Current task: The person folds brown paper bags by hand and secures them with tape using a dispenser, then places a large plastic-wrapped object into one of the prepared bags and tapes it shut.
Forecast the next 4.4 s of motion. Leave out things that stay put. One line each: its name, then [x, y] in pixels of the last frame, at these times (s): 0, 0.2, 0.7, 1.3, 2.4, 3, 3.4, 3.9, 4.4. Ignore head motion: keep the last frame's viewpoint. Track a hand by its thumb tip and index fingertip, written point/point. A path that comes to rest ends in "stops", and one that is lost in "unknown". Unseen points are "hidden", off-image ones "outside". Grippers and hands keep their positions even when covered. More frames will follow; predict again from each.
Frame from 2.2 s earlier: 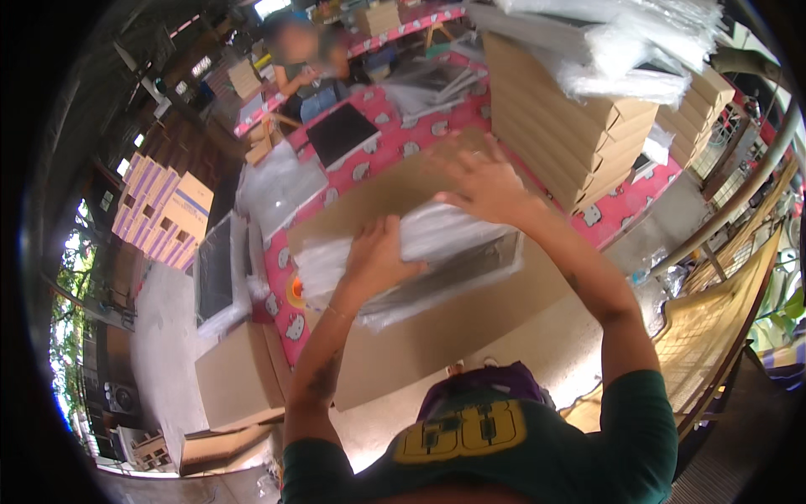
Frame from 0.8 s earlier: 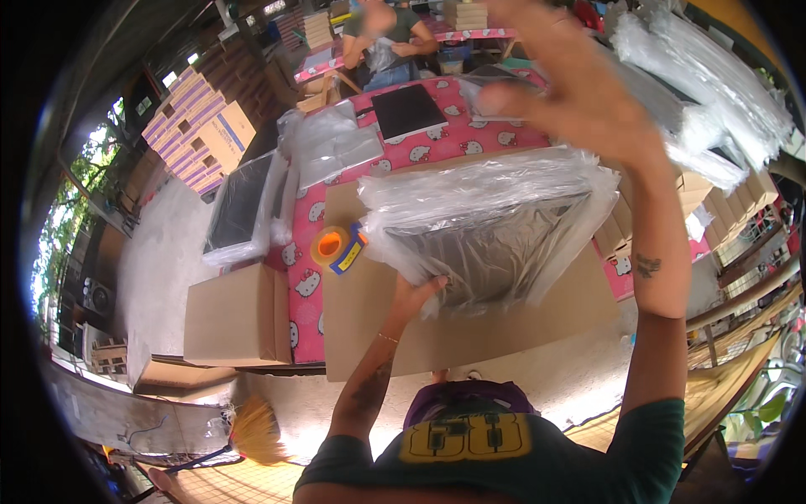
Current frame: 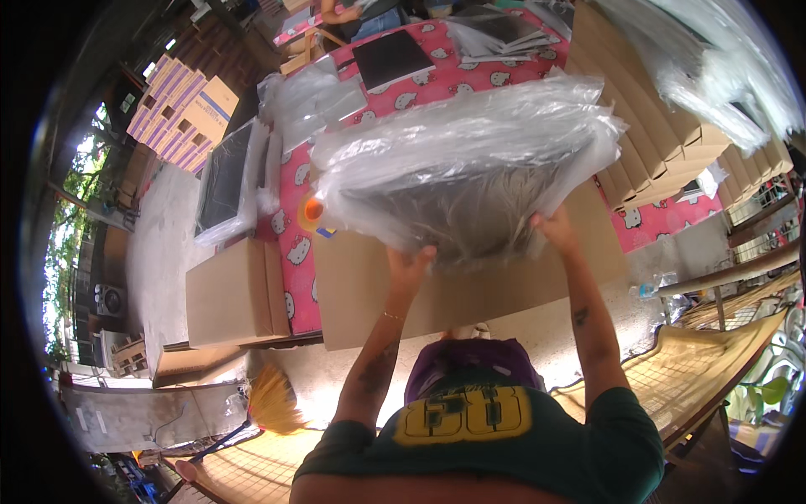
stack of plastic-wrapped black panels: [466, 176] [459, 163] [438, 195] [432, 216] [403, 233] stops
brown wrapping paper sheet: [469, 283] [469, 283] [469, 283] [469, 283] [469, 283] [442, 222] [431, 232] [429, 229] [442, 222]
orange and blue tape dispenser: [315, 214] [315, 214] [315, 214] [315, 214] [315, 216] [290, 219] stops
left hand: [431, 246]/[417, 227] [432, 240]/[414, 228] [406, 218]/[399, 242] [402, 240]/[399, 249] [328, 226]/[313, 204] [318, 231]/[302, 224] [330, 280]/[318, 276] [335, 275]/[313, 270] [325, 281]/[311, 278]
right hand: [530, 221]/[531, 193] [523, 215]/[526, 198] [491, 188]/[505, 208] [492, 224]/[497, 220] [572, 227]/[588, 216] [619, 262]/[630, 255] [624, 253]/[625, 250] [567, 229]/[555, 216] [489, 249]/[485, 229]

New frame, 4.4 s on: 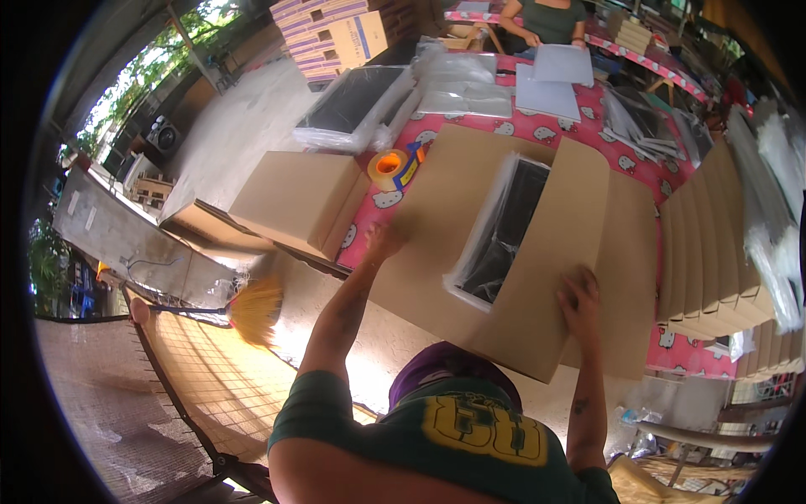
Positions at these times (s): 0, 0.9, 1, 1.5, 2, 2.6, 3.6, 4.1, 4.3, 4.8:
brown wrapping paper sheet: [535, 252] [542, 250] [538, 249] [539, 256] [547, 243] [537, 243] [545, 247] [545, 240] [534, 232] [524, 235]
orange and blue tape dispenser: [395, 168] [395, 168] [395, 168] [395, 168] [395, 168] [395, 168] [395, 168] [395, 168] [395, 168] [411, 163]
left hand: [405, 236]/[392, 226] [480, 252]/[485, 239] [525, 274]/[528, 262] [503, 198]/[502, 202] [549, 180]/[552, 180] [548, 210]/[559, 186] [551, 213]/[543, 215] [552, 246]/[549, 232] [543, 267]/[545, 237] [418, 167]/[408, 142]
right hand: [561, 296]/[567, 279] [555, 298]/[567, 271] [548, 295]/[560, 267] [603, 258]/[607, 264] [581, 278]/[591, 280] [540, 263]/[564, 252] [532, 259]/[556, 231] [551, 260]/[565, 243] [554, 263]/[557, 247] [562, 265]/[562, 249]

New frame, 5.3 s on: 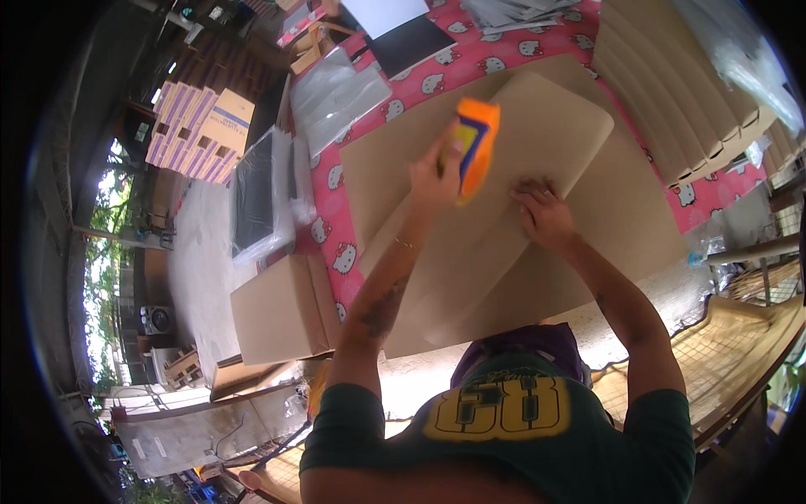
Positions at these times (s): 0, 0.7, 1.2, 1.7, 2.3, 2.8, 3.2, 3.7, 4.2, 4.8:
brown wrapping paper sheet: [491, 208] [515, 202] [515, 203] [518, 207] [499, 202] [497, 204] [485, 209] [494, 195] [506, 216] [481, 213]
orange and blue tape dispenser: [467, 151] [491, 205] [514, 185] [509, 193] [421, 283] [348, 321] [389, 221] [446, 246] [572, 106] [346, 196]
left hand: [456, 147]/[454, 123] [485, 196]/[484, 172] [527, 171]/[519, 153] [541, 162]/[532, 154] [450, 284]/[441, 271] [385, 334]/[378, 319] [378, 227]/[378, 193] [430, 259]/[430, 229] [563, 103]/[567, 81] [349, 212]/[343, 185]
right hand: [524, 208]/[518, 197] [508, 165]/[503, 173] [537, 149]/[540, 146] [538, 161]/[529, 148] [530, 180]/[528, 148] [528, 181]/[533, 140] [433, 339]/[422, 313] [518, 254]/[556, 230] [495, 259]/[545, 230] [519, 245]/[550, 231]

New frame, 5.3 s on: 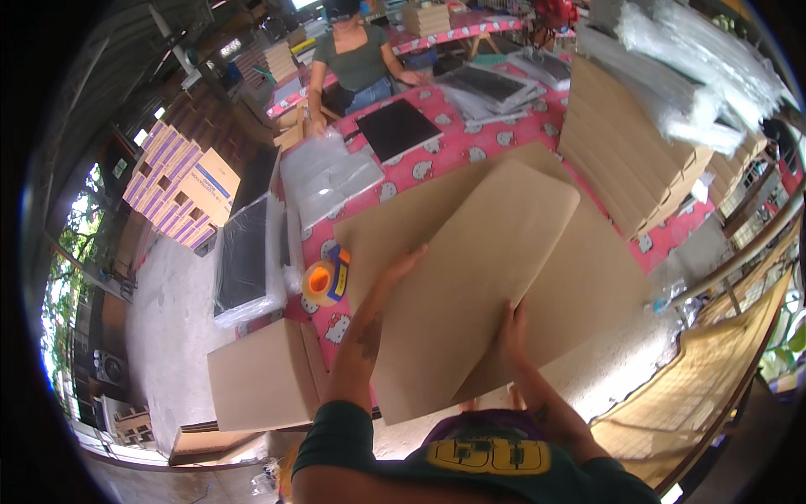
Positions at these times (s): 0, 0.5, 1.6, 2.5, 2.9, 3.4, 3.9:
brown wrapping paper sheet: [472, 283] [504, 264] [494, 235] [510, 286] [507, 285] [509, 285] [512, 290]
left hand: [424, 246]/[420, 244] [467, 285]/[452, 286] [438, 199]/[441, 211] [466, 317]/[459, 309] [442, 223]/[439, 231] [463, 318]/[460, 318] [460, 299]/[458, 301]
right hand: [509, 303]/[520, 292] [548, 245]/[547, 238] [520, 169]/[520, 170] [568, 285]/[564, 275] [535, 202]/[535, 203] [567, 276]/[563, 273] [569, 280]/[563, 272]

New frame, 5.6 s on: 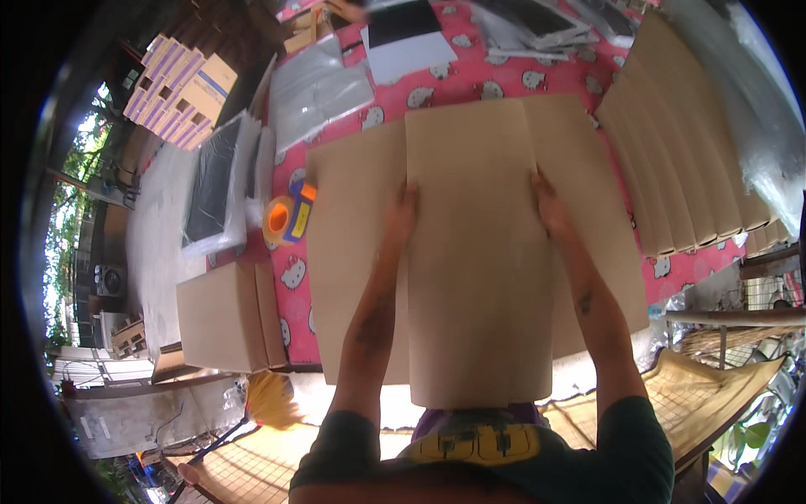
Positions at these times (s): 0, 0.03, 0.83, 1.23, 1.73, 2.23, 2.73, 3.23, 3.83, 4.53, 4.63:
brown wrapping paper sheet: [477, 246] [479, 247] [483, 240] [485, 257] [473, 245] [495, 250] [484, 243] [463, 296] [461, 271] [441, 277] [426, 295]
left hand: [413, 188]/[406, 183] [416, 194]/[408, 187] [413, 161]/[416, 156] [411, 314]/[415, 291] [395, 165]/[404, 155] [408, 313]/[416, 291] [437, 223]/[417, 192] [467, 359]/[456, 319] [416, 194]/[415, 198] [434, 331]/[425, 300] [427, 326]/[413, 292]
right hand: [536, 177]/[540, 173] [537, 183]/[542, 177] [539, 159]/[541, 148] [552, 313]/[555, 285] [531, 162]/[533, 150] [551, 311]/[556, 280] [523, 214]/[542, 180] [511, 329]/[519, 292] [511, 334]/[520, 295] [517, 324]/[524, 289] [495, 354]/[493, 327]

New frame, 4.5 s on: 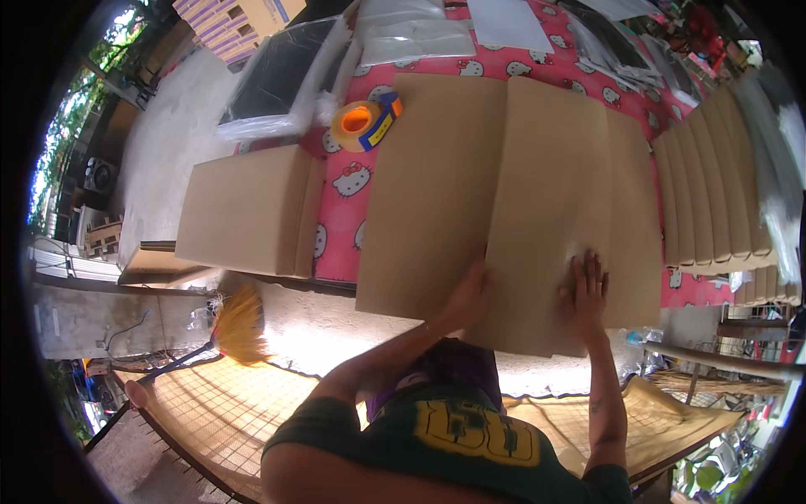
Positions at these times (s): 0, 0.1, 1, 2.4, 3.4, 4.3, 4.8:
brown wrapping paper sheet: [545, 214] [541, 221] [552, 227] [546, 217] [570, 222] [586, 221] [576, 218]
left hand: [492, 277]/[488, 246] [494, 267]/[491, 231] [509, 229]/[514, 214] [469, 273]/[477, 260] [524, 376]/[530, 354] [561, 303]/[557, 287] [556, 303]/[554, 282]
right hand: [563, 290]/[578, 259] [541, 312]/[550, 284] [518, 302]/[534, 288] [525, 278]/[536, 263] [564, 357]/[544, 338] [560, 278]/[573, 247] [511, 309]/[550, 288]

